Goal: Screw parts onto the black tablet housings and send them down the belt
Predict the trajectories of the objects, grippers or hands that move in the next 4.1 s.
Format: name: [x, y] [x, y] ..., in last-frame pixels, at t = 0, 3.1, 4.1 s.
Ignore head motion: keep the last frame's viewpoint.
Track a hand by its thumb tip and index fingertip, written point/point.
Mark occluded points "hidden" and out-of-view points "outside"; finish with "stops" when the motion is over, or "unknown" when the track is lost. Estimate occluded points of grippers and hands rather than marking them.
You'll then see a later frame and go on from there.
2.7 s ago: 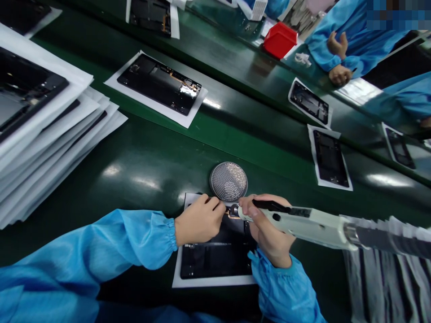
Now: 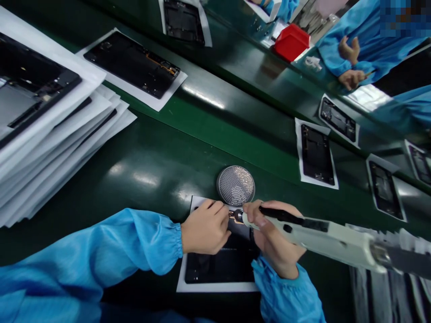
white electric screwdriver: [315, 237] outside hidden
black tablet housing on white sheet: [222, 249] [192, 93] [192, 93]
black tablet housing on white sheet: [317, 154] [314, 139] [250, 275]
left hand: [232, 233]/[225, 221] [277, 145]/[270, 141] [209, 216]/[211, 212]
right hand: [257, 219]/[266, 209] outside unknown

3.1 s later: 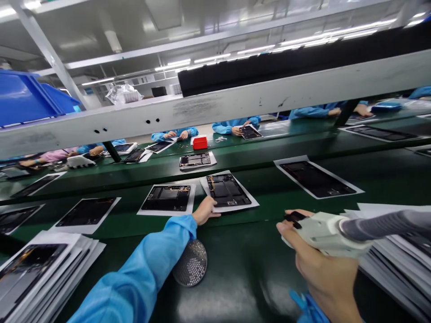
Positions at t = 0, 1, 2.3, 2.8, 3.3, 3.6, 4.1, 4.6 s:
white electric screwdriver: [323, 232] hidden [205, 241] [196, 263] [218, 281] [218, 283] [216, 283] [214, 283]
black tablet housing on white sheet: [228, 190] outside outside outside outside outside outside outside
left hand: [222, 202]/[220, 201] [180, 319]/[184, 313] [193, 309]/[197, 312] [194, 308]/[197, 312] [199, 308]/[201, 310] [205, 313]/[202, 319] outside outside

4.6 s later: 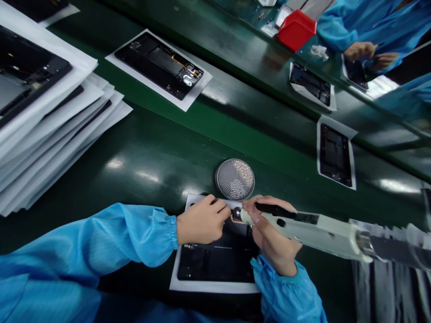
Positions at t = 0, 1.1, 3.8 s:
white electric screwdriver: [308, 231] [308, 183] hidden
left hand: [225, 221]/[218, 220] [227, 222]/[227, 215] [220, 213]/[217, 211]
right hand: [253, 214]/[260, 203] [257, 173]/[268, 165] unknown

